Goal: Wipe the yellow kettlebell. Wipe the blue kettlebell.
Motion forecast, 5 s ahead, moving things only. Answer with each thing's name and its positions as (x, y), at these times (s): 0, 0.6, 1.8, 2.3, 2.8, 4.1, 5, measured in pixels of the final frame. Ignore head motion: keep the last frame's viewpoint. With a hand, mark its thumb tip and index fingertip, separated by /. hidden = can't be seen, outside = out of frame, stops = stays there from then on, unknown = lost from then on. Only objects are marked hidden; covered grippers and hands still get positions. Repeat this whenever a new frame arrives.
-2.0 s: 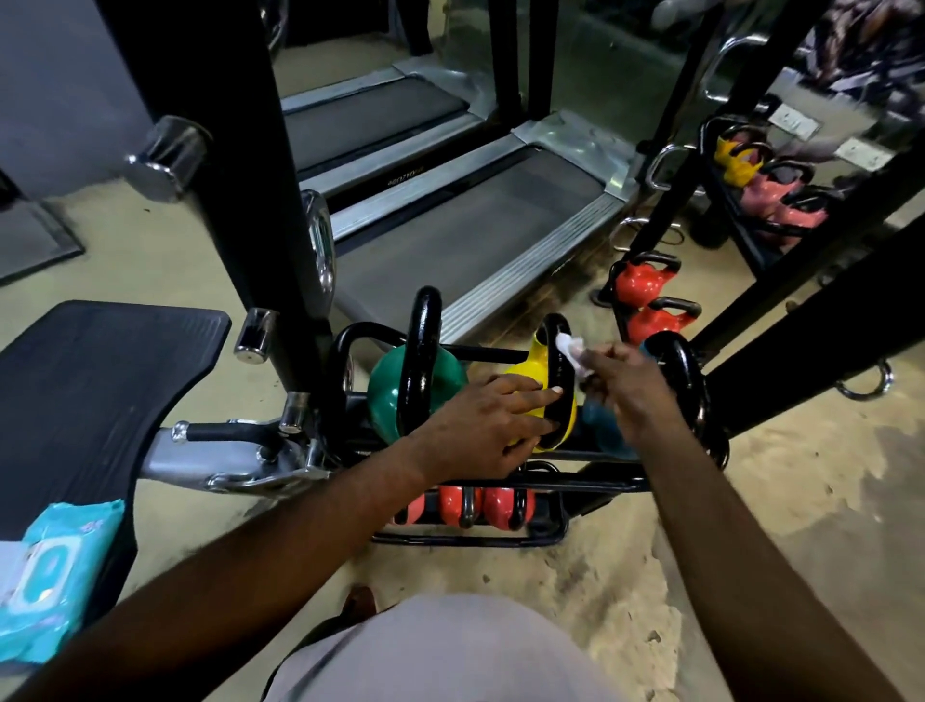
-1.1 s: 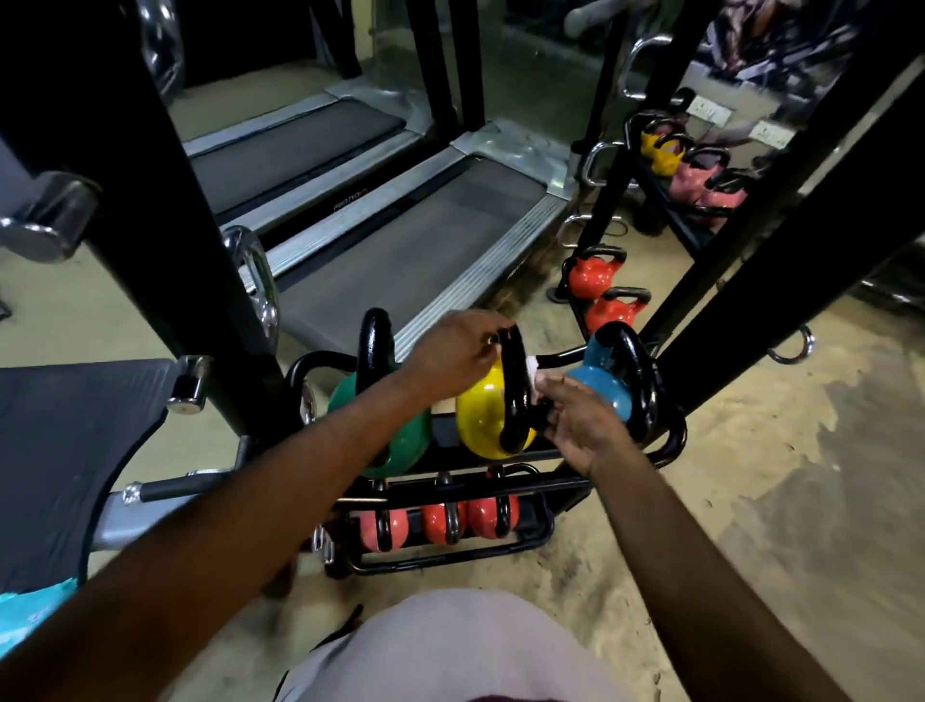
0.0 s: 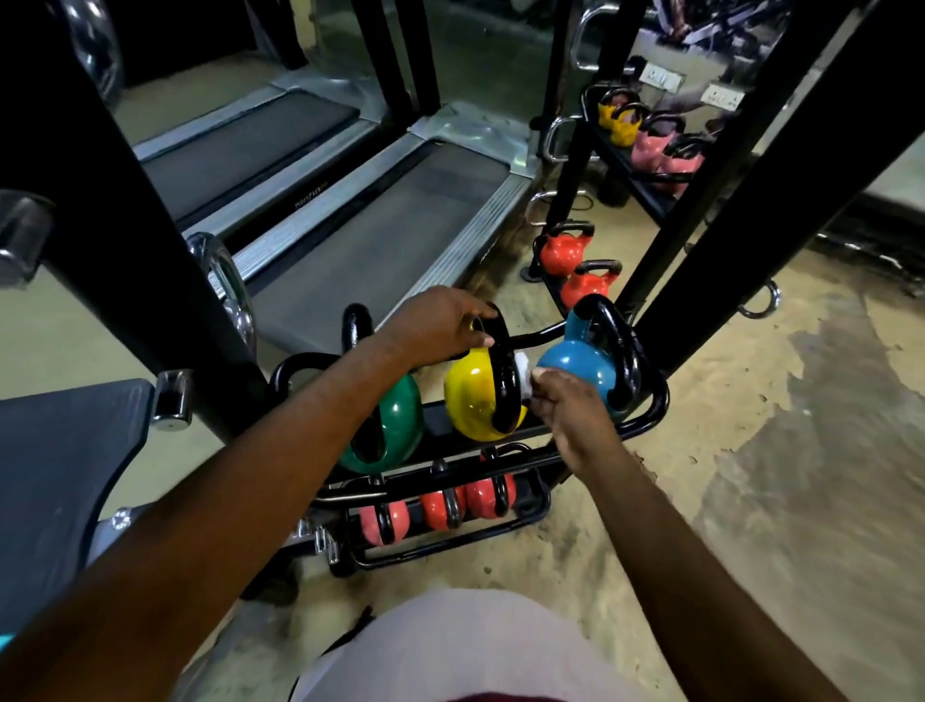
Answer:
white cleaning wipe: (523, 372) (512, 385) (499, 393) (498, 429) (521, 380) hidden (611, 362)
left hand: (489, 339)/(492, 312) (490, 356)/(491, 325) (486, 360)/(487, 325) (485, 363)/(484, 326) (492, 364)/(493, 327) (488, 366)/(487, 330) (587, 323)/(595, 304)
right hand: (529, 375)/(517, 376) (515, 397)/(518, 389) (503, 418)/(512, 403) (509, 441)/(514, 424) (516, 388)/(502, 368) (513, 378)/(493, 372) (611, 389)/(603, 373)

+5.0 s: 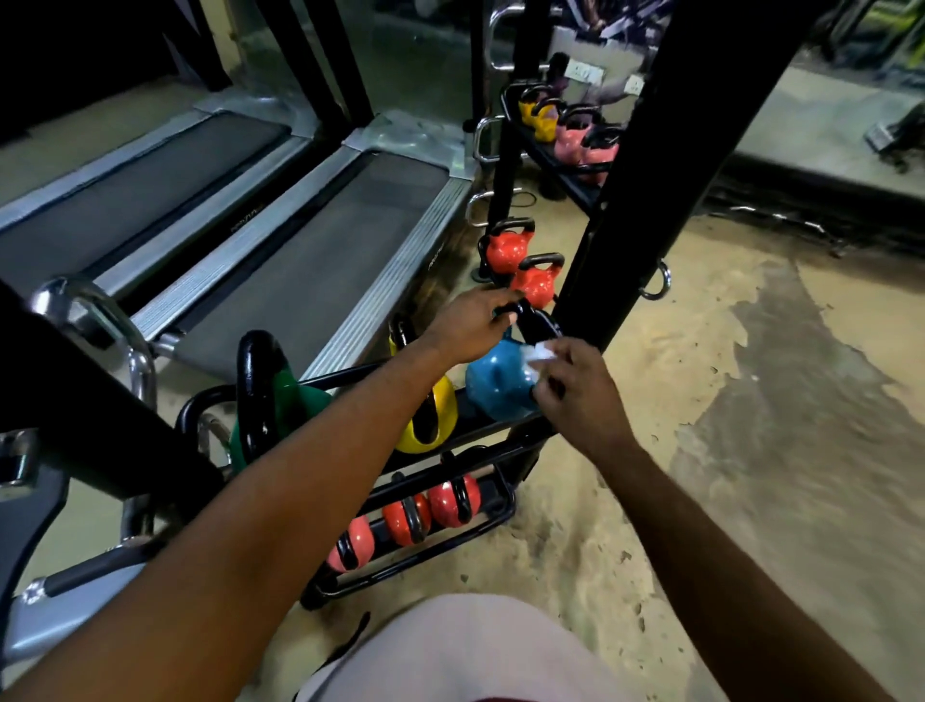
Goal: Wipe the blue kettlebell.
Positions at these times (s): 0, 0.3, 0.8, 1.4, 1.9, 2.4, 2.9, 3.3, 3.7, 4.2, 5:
white cleaning wipe: (539, 355) (532, 335) (563, 375) (561, 385) (558, 347) (543, 313) (532, 308) (526, 292) (503, 299) (504, 312) (508, 312)
left hand: (512, 318)/(520, 298) (525, 318)/(528, 300) (533, 311)/(532, 290) (539, 308)/(531, 306) (539, 300)/(529, 301) (531, 306)/(525, 300) (520, 294)/(521, 287) (534, 330)/(539, 321) (543, 362)/(541, 337) (554, 362)/(552, 335) (564, 373)/(562, 352)
right hand: (541, 381)/(534, 366) (534, 349)/(531, 335) (575, 385)/(574, 372) (556, 400)/(567, 401) (552, 349)/(556, 340) (531, 308)/(559, 310) (536, 309)/(536, 307) (527, 289)/(534, 291) (510, 290)/(513, 289) (504, 292)/(503, 288) (506, 298)/(508, 291)

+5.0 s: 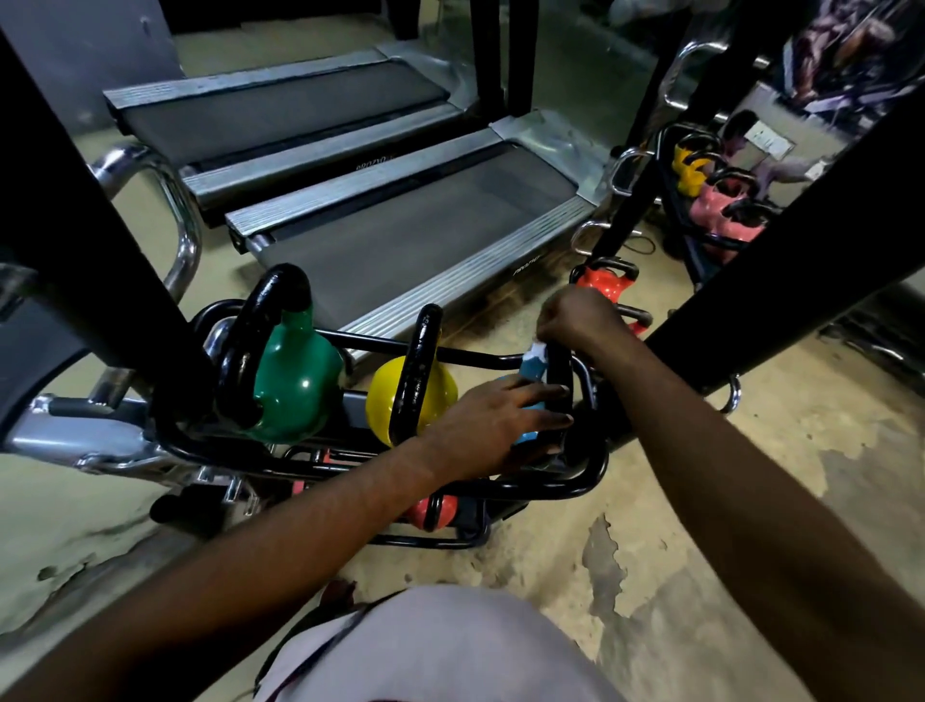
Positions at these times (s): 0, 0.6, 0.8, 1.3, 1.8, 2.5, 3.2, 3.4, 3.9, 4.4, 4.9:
white cleaning wipe: (536, 352) (539, 333) (562, 330) (547, 346) (557, 365) (572, 392) (582, 390) (581, 394) (548, 401) (537, 407) (538, 421)
left hand: (556, 445)/(566, 420) (538, 443)/(554, 417) (535, 441)/(552, 417) (529, 451)/(558, 417) (529, 465)/(558, 437) (530, 359)/(552, 325) (566, 344)/(566, 334) (558, 350)/(561, 339) (550, 371)/(562, 354) (547, 376)/(557, 358) (543, 376)/(554, 359)
right hand: (540, 336)/(545, 330) (551, 329)/(556, 333) (557, 340)/(546, 346) (553, 347)/(564, 353) (532, 374)/(535, 355) (567, 407)/(556, 407) (571, 390)/(563, 386) (566, 391)/(549, 394) (532, 427)/(543, 409) (562, 411)/(547, 406) (522, 429)/(534, 423)

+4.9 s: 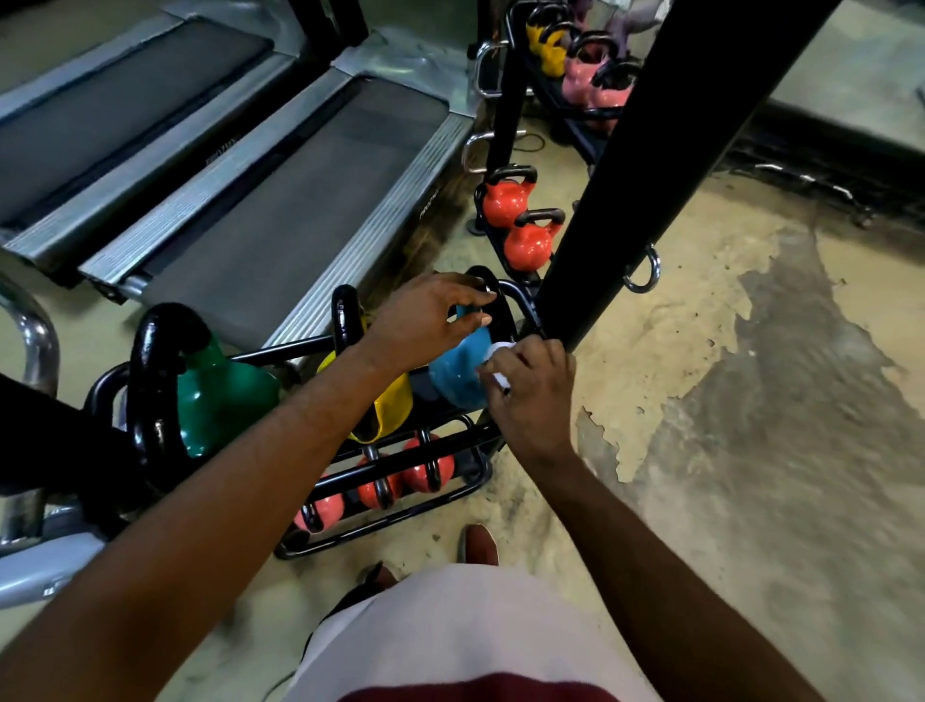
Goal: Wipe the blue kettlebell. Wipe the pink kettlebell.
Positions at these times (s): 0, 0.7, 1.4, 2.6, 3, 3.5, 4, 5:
white cleaning wipe: (499, 362) (533, 380) (513, 381) (509, 336) (503, 351) (537, 400) (459, 491) (309, 530)
left hand: (488, 317)/(493, 297) (492, 314)/(504, 295) (488, 310)/(498, 293) (484, 312)/(494, 294) (498, 317)/(498, 287) (502, 352)/(502, 322) (387, 514)/(394, 493) (282, 524)/(289, 499)
right hand: (487, 374)/(495, 365) (535, 387)/(522, 372) (517, 395)/(530, 388) (516, 352)/(522, 326) (501, 360)/(513, 350) (537, 405)/(545, 392) (460, 498)/(461, 478) (313, 522)/(313, 529)

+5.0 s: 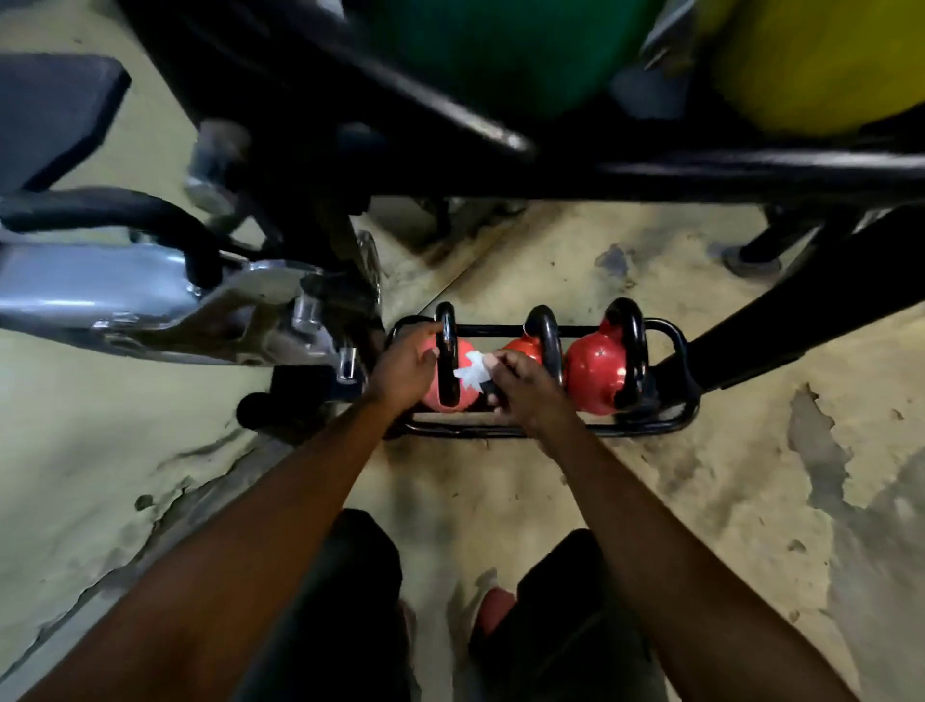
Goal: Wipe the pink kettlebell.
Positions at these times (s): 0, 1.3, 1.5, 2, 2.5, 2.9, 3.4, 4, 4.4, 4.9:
white cleaning wipe: (474, 371) (442, 363) (450, 392) (462, 377) (452, 373) (459, 334) (440, 344) (445, 313) (433, 319) (443, 298)
left hand: (428, 358)/(441, 332) (449, 314)/(453, 304) (455, 340)/(459, 327) (451, 341)/(455, 328) (440, 346)/(452, 333) (439, 399)/(450, 375) (449, 423)/(462, 398) (452, 381)/(457, 363) (447, 381)/(454, 358) (448, 375)/(456, 353)
right hand: (484, 360)/(479, 371) (442, 373)/(441, 361) (456, 398)/(449, 390) (464, 385)/(462, 373) (460, 380)/(453, 367) (457, 338)/(459, 337) (445, 341)/(439, 337) (441, 314)/(446, 320) (431, 311)/(432, 306) (444, 297)/(443, 298)

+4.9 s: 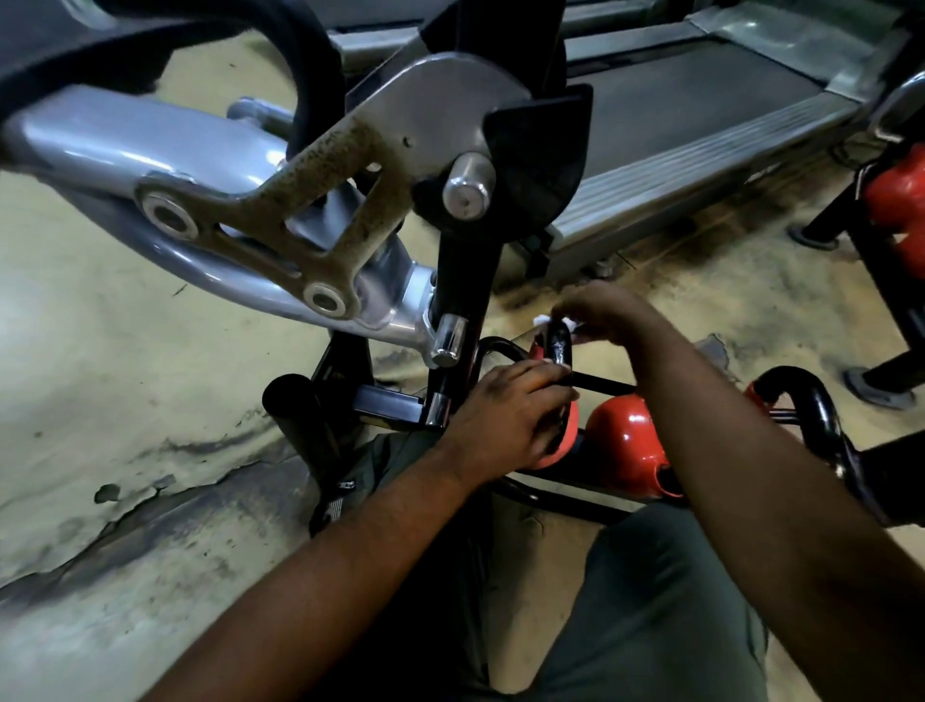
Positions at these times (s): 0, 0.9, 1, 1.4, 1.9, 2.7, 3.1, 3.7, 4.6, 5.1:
white cleaning wipe: (552, 321) (563, 335) (562, 332) (562, 333) (562, 335) (545, 353) (555, 359) (571, 369) (569, 365) (557, 390)
left hand: (554, 421)/(569, 393) (552, 429)/(561, 402) (554, 431)/(564, 403) (558, 438)/(569, 413) (549, 436)/(560, 409) (548, 464)/(566, 437) (530, 463)/(549, 436) (535, 463)/(555, 434) (531, 489)/(550, 464) (527, 358)/(558, 318)
right hand: (553, 321)/(553, 320) (564, 335)/(560, 338) (567, 329)/(565, 330) (514, 316)/(518, 319) (563, 365)/(556, 364) (541, 346)/(553, 330) (514, 361)/(529, 347) (566, 388)/(569, 383) (566, 380)/(571, 378) (554, 396)/(556, 392)

